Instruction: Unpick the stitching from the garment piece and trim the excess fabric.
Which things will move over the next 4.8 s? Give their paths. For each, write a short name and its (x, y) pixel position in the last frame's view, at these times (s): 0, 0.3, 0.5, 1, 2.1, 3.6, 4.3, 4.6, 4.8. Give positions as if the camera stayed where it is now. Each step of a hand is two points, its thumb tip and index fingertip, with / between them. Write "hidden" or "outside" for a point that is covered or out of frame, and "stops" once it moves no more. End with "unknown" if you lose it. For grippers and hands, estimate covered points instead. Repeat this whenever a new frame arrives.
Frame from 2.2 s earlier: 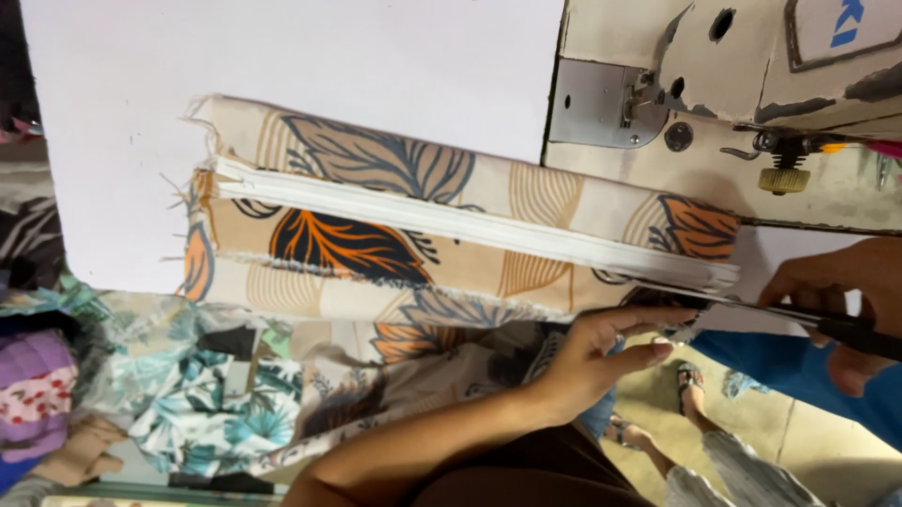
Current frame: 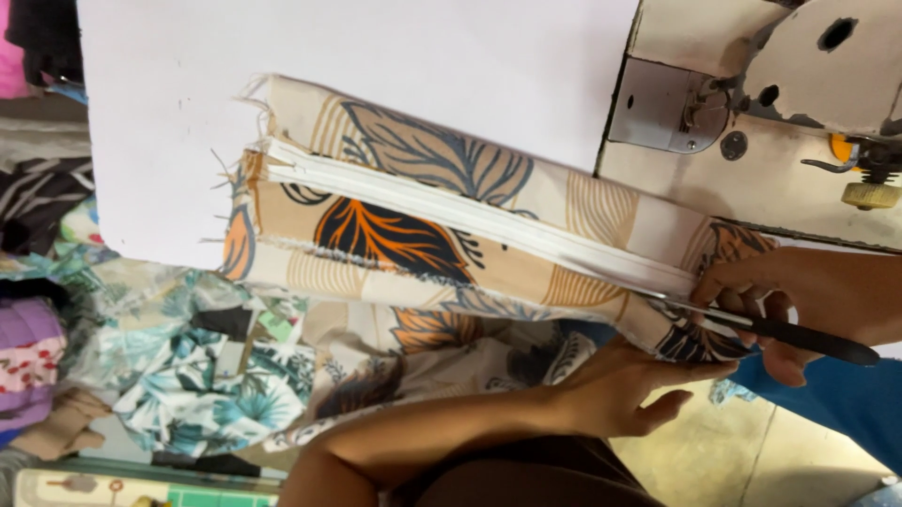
leaf-print fabric piece with white zipper: (479, 232) (480, 234) (477, 233) (475, 236) (472, 236) (499, 233) (495, 230) stops
black-handled scissors: hidden hidden (700, 306) (671, 301) (623, 284) (551, 264) (503, 255) (493, 246) (492, 235)
left hand: (680, 398)/(733, 364) (675, 395)/(730, 364) (676, 394)/(724, 362) (677, 389)/(723, 359) (683, 384)/(731, 360) (689, 388)/(728, 372) (674, 399)/(693, 385) (671, 388)/(685, 382) (664, 387)/(668, 386)

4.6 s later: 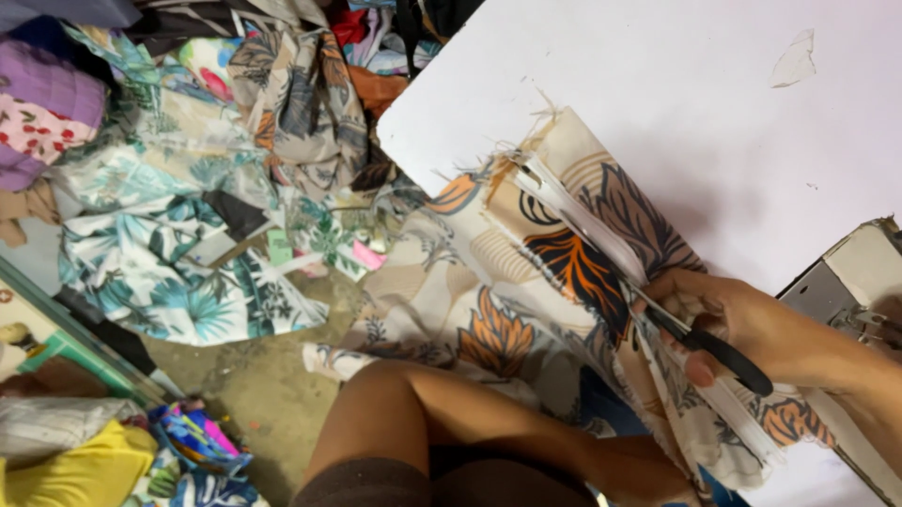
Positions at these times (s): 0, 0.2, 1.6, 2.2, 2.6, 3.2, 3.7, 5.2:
leaf-print fabric piece with white zipper: (595, 296) (597, 295) hidden (633, 322) (639, 337) (639, 336) (636, 337) (645, 352)
black-handled scissors: (668, 320) (661, 310) (635, 263) (641, 274) (652, 283) (649, 287) (653, 293) (688, 277)
right hand: (668, 371)/(641, 324) (669, 360)/(642, 311) (637, 327)/(618, 273) (641, 338)/(615, 296) (647, 350)/(619, 303) (643, 360)/(623, 308) (653, 357)/(623, 314) (678, 341)/(630, 267)

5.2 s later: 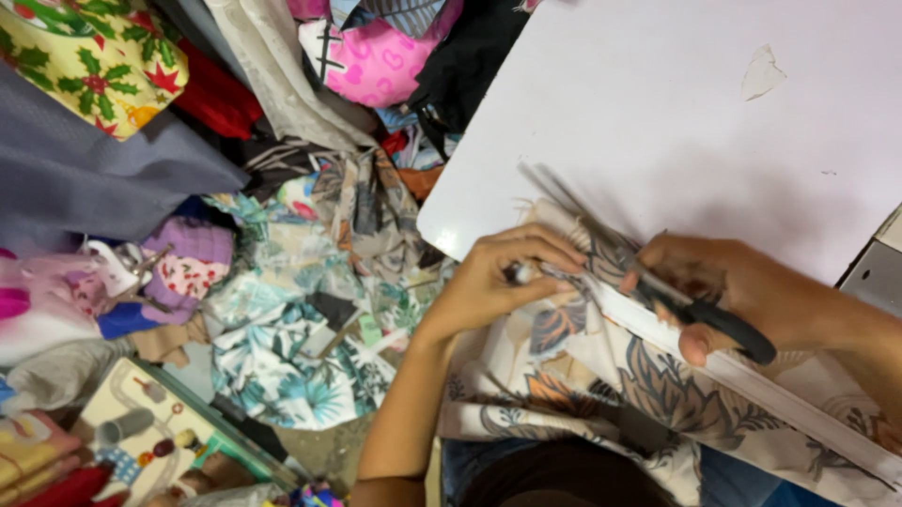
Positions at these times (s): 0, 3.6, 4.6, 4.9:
leaf-print fabric piece with white zipper: (641, 359) (735, 390) (717, 358) (736, 385)
black-handled scissors: (662, 289) (848, 152) stops
left hand: (570, 288)/(579, 271) (747, 317)/(750, 281) (635, 250)/(611, 216) (657, 272)/(664, 179)

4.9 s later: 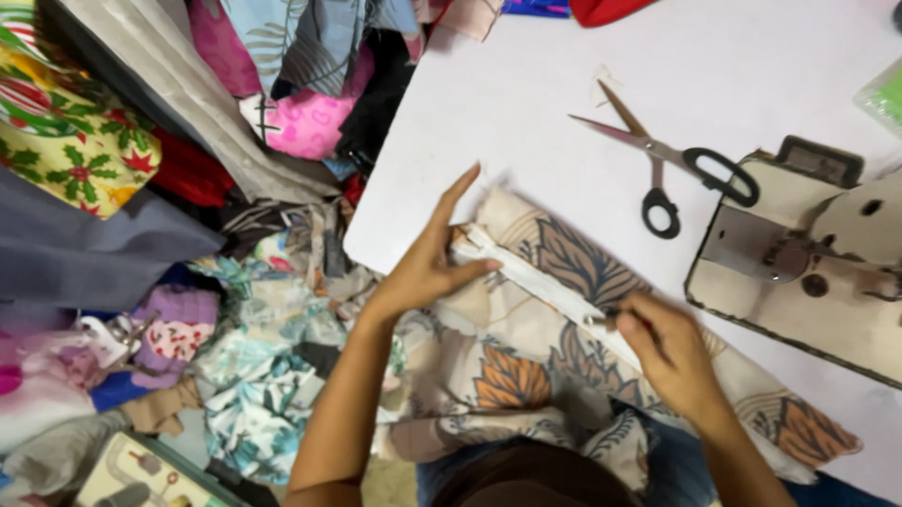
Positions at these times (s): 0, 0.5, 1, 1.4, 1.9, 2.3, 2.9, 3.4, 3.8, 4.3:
leaf-print fabric piece with white zipper: (571, 345) (533, 312) (518, 304) (519, 307) (518, 308) (524, 305) (532, 301) (541, 297) stops
multicolored long-nozzle lighter: (615, 321) (605, 279) (588, 270) (581, 273) (560, 254) (601, 283) (601, 283) (588, 272) (612, 291) (580, 269)
left hand: (496, 260)/(485, 184) (480, 253)/(485, 231) (475, 249)/(465, 228) (472, 252)/(459, 227) stops
right hand: (621, 316)/(613, 329) (586, 289)/(597, 272) (576, 271)/(591, 264) (569, 272)/(588, 265) (549, 254)/(565, 249) (590, 284)/(606, 275) (589, 283)/(608, 276) (576, 272)/(596, 266) (598, 287)/(622, 284) (567, 270)/(590, 265)

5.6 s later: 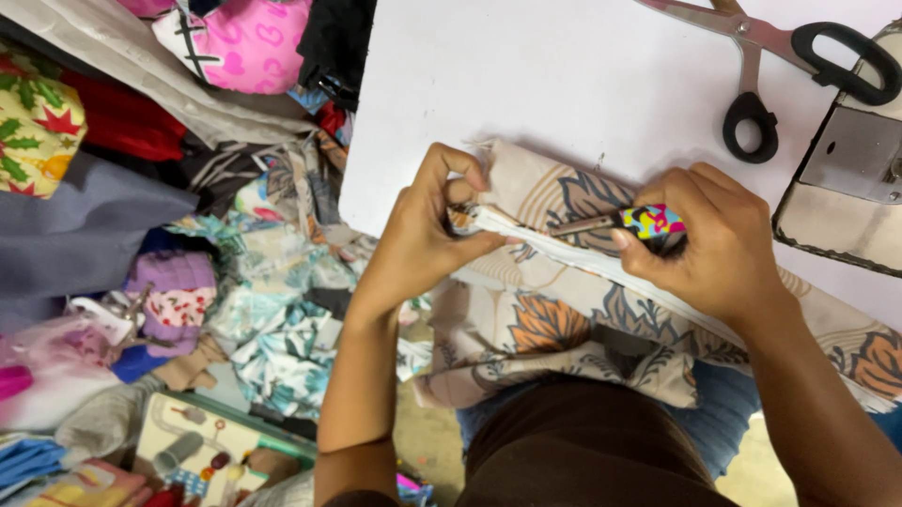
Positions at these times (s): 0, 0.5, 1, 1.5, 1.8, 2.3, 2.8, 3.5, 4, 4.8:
leaf-print fabric piece with white zipper: (599, 289) (637, 285) (651, 285) (645, 286) (631, 279) (614, 277) (605, 274) stops
multicolored long-nozzle lighter: (634, 221) (755, 225) (740, 235) (753, 261) (698, 268) (707, 271) (698, 263) (672, 245) (677, 247) (698, 261)
left hand: (512, 235)/(477, 190) (523, 194)/(520, 163) (581, 226)/(585, 193) (578, 227)/(573, 215) (578, 229)/(586, 220) (573, 226)/(561, 212) (572, 227)/(554, 209) stops
right hand: (616, 225)/(646, 213) (706, 243)/(747, 201) (741, 227)/(751, 223) (723, 276)/(751, 239) (676, 259)/(725, 256) (688, 269)/(735, 259) (678, 258)/(715, 247) (653, 243)/(695, 232) (658, 247)/(700, 234) (676, 259)/(714, 245)

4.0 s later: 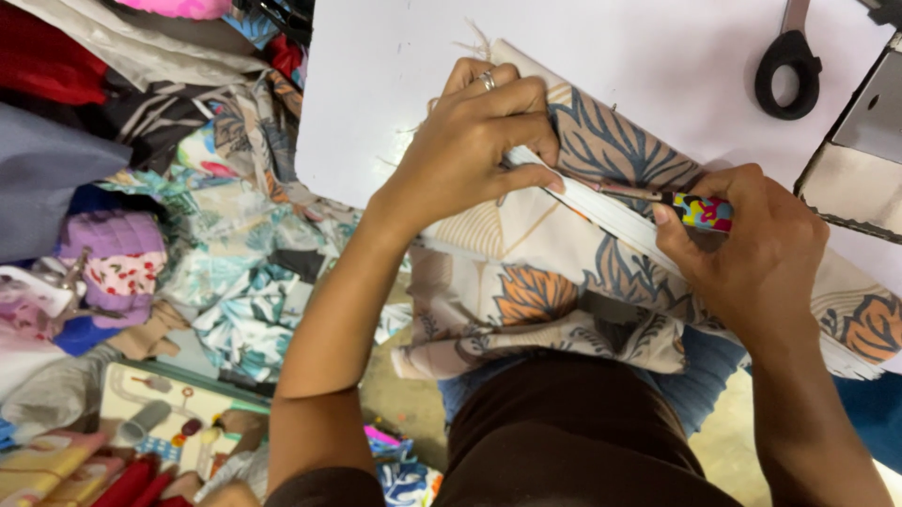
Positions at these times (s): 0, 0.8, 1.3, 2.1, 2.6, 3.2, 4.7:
leaf-print fabric piece with white zipper: (606, 239) (609, 240) (595, 234) (617, 237) (628, 241) (640, 240) (660, 239)
multicolored long-nozzle lighter: (684, 207) (705, 223) (665, 190) (732, 237) (746, 249) (740, 244) (760, 258)
left hand: (570, 187)/(548, 160) (571, 187)/(550, 162) (565, 186)/(541, 159) (570, 185)/(550, 160) (574, 183)/(554, 157) (577, 182)/(563, 156) (590, 175)/(569, 153)
right hand: (662, 207)/(710, 192) (681, 221)/(724, 205) (642, 186)/(689, 172) (706, 232)/(757, 220) (722, 245)/(773, 239) (717, 243)/(767, 233) (738, 256)/(785, 247)

